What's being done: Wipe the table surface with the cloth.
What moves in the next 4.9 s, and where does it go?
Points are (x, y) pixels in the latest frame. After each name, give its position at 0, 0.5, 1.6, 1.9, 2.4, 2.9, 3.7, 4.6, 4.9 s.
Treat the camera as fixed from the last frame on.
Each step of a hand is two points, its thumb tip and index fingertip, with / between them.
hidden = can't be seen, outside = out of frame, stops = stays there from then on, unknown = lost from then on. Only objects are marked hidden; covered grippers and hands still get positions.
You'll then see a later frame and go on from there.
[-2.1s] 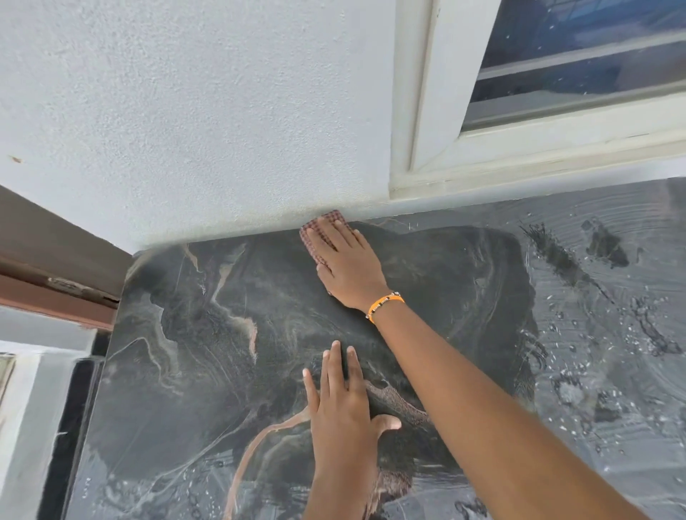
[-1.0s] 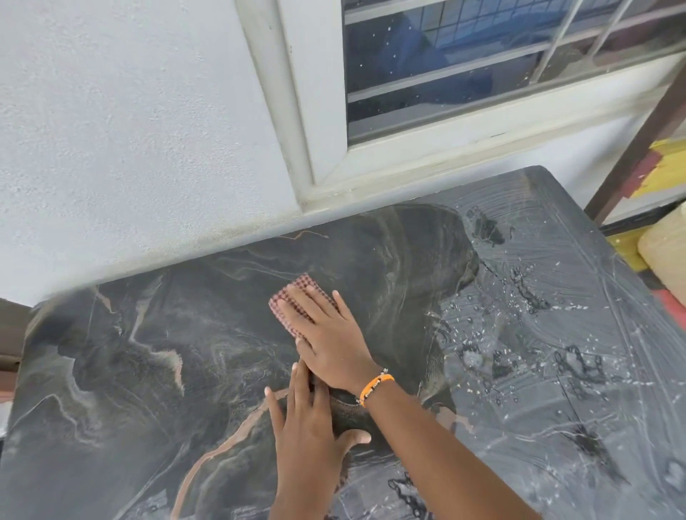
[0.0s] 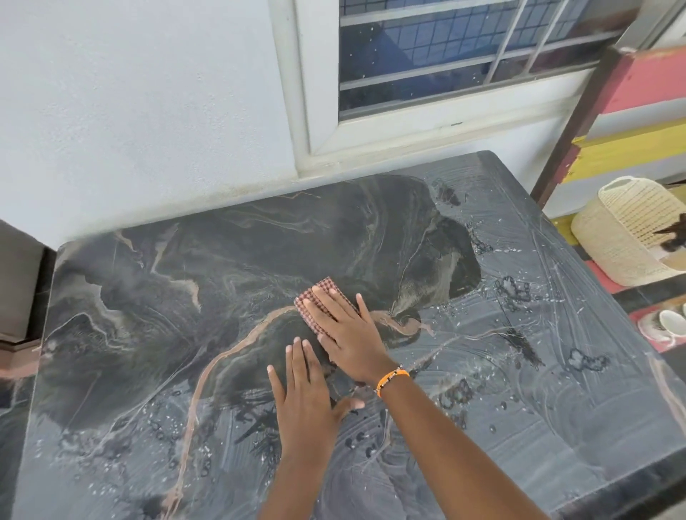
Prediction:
red checkered cloth: (324, 306) (459, 319) (551, 290) (453, 277) (562, 255) (468, 207) (451, 185) (375, 173) (451, 157)
left hand: (366, 395)/(304, 350) (360, 399)/(308, 344) (469, 350)/(422, 297) (476, 336)/(426, 288) (490, 320)/(442, 273) (489, 293)/(443, 253) (472, 268)/(428, 229) (483, 295)/(417, 268) (468, 262)/(422, 219)
right hand: (324, 331)/(308, 300) (445, 334)/(449, 300) (533, 305)/(538, 276) (456, 298)/(438, 271) (543, 268)/(548, 243) (467, 222)/(457, 195) (451, 196)/(439, 172) (380, 188)/(364, 168) (450, 167)/(441, 147)

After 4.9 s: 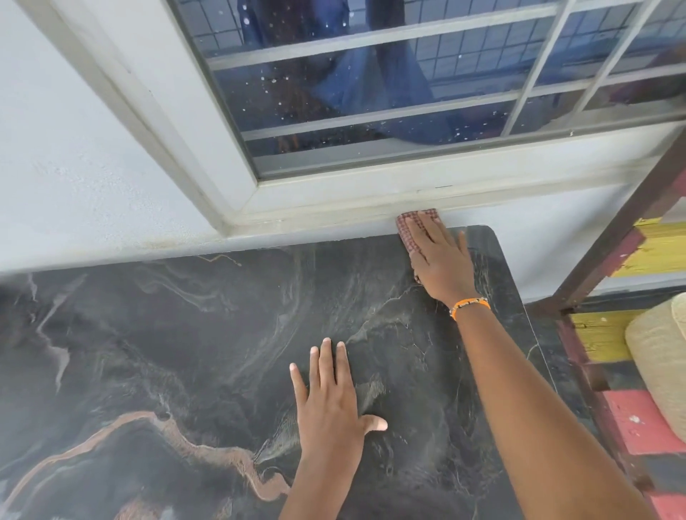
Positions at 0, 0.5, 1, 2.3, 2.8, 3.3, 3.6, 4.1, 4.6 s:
red checkered cloth: (422, 233) (500, 257) (545, 381) outside (49, 498) outside (5, 497) outside outside
left hand: (387, 404)/(335, 330) (440, 466)/(391, 359) (438, 448)/(394, 358) outside/(204, 485) outside outside outside outside outside
right hand: (417, 247)/(412, 217) (489, 273)/(494, 238) (533, 400)/(534, 352) outside/(360, 488) outside/(30, 490) outside outside/(6, 473) outside outside

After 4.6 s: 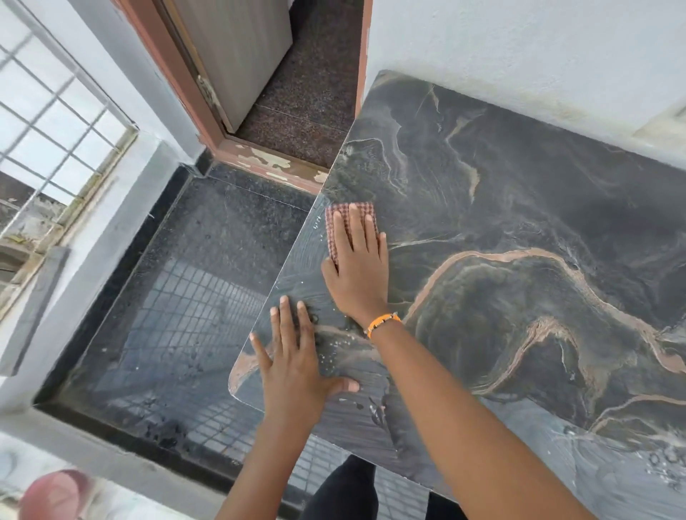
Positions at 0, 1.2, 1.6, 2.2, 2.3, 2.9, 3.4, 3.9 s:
red checkered cloth: (352, 232) (283, 309) (309, 352) (280, 370) (245, 372) (519, 483) (328, 400) (666, 490)
left hand: (365, 377)/(292, 295) (314, 431)/(223, 373) (324, 435)/(232, 396) (287, 448)/(230, 401) (281, 452)/(236, 407) (348, 458)/(313, 408) (308, 466)/(295, 420) (432, 494)/(428, 434)
right hand: (332, 258)/(339, 216) (289, 348)/(268, 303) (323, 395)/(294, 349) (272, 416)/(264, 363) (234, 418)/(228, 369) (500, 519)/(506, 452) (328, 443)/(312, 395) (645, 513)/(655, 456)

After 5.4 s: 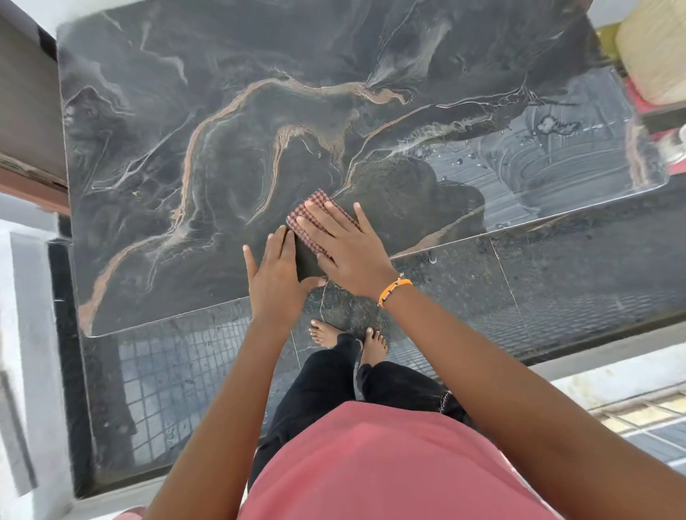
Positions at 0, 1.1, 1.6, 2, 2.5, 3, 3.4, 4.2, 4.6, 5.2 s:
red checkered cloth: (319, 221) (436, 115) (423, 130) (418, 81) (586, 118) (533, 42) (630, 87) (419, 212) (583, 171) (436, 218)
left hand: (317, 272)/(287, 223) (365, 205)/(336, 143) (367, 201)/(340, 139) (398, 196)/(365, 132) (483, 191)/(462, 119) (504, 188)/(467, 125) (507, 192)/(467, 127) (427, 282)/(374, 215) (397, 260)/(382, 213) (395, 256)/(377, 208)
right hand: (323, 253)/(302, 217) (428, 143)/(430, 106) (403, 155)/(418, 117) (412, 106)/(414, 72) (555, 138)/(581, 102) (520, 70)/(523, 32) (603, 107)/(625, 73) (424, 243)/(403, 209) (577, 199)/(573, 163) (435, 250)/(420, 211)

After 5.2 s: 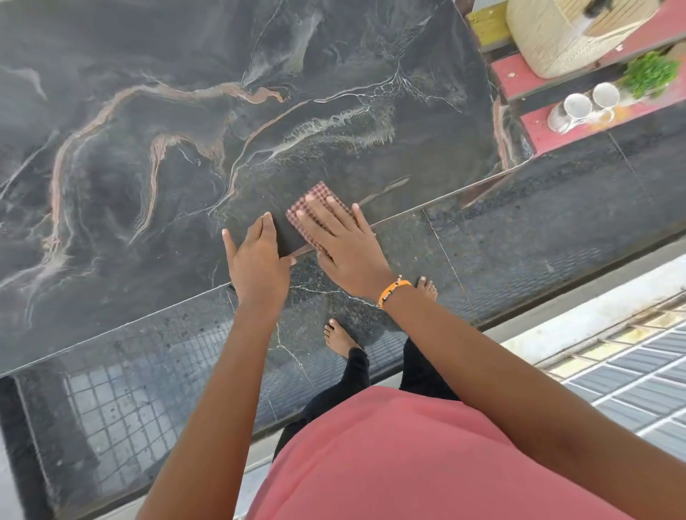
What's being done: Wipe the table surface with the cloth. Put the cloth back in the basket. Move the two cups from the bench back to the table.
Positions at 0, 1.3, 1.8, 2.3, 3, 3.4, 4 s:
red checkered cloth: (319, 215) (595, 70) (587, 15) outside (544, 12) outside (560, 8)
left hand: (287, 258)/(260, 212) (660, 66)/(609, 56) outside outside outside outside (580, 106)/(573, 110)
right hand: (324, 248)/(302, 211) (641, 45)/(586, 56) outside outside outside outside (633, 97)/(622, 93)

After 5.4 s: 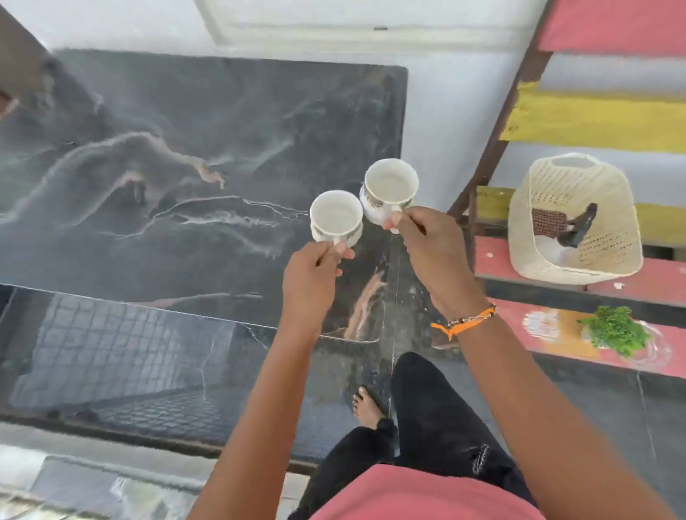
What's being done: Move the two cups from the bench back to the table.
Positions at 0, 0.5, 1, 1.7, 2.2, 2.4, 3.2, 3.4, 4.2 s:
white ceramic cup: (337, 218) (125, 206) outside outside outside outside (26, 52) (24, 50) outside
white ceramic cup: (389, 189) (176, 172) (57, 98) outside outside (17, 41) (45, 50) (45, 49) (17, 41)
left hand: (341, 242)/(357, 254) (136, 233)/(152, 232) (9, 144)/(14, 140) outside outside outside/(5, 72) (28, 72)/(42, 79) (29, 69)/(44, 74) outside
right hand: (396, 212)/(384, 228) (178, 188)/(197, 208) (55, 113)/(86, 137) outside (0, 66)/(4, 86) (24, 63)/(27, 81) (57, 71)/(61, 87) (58, 72)/(61, 89) (34, 73)/(32, 74)

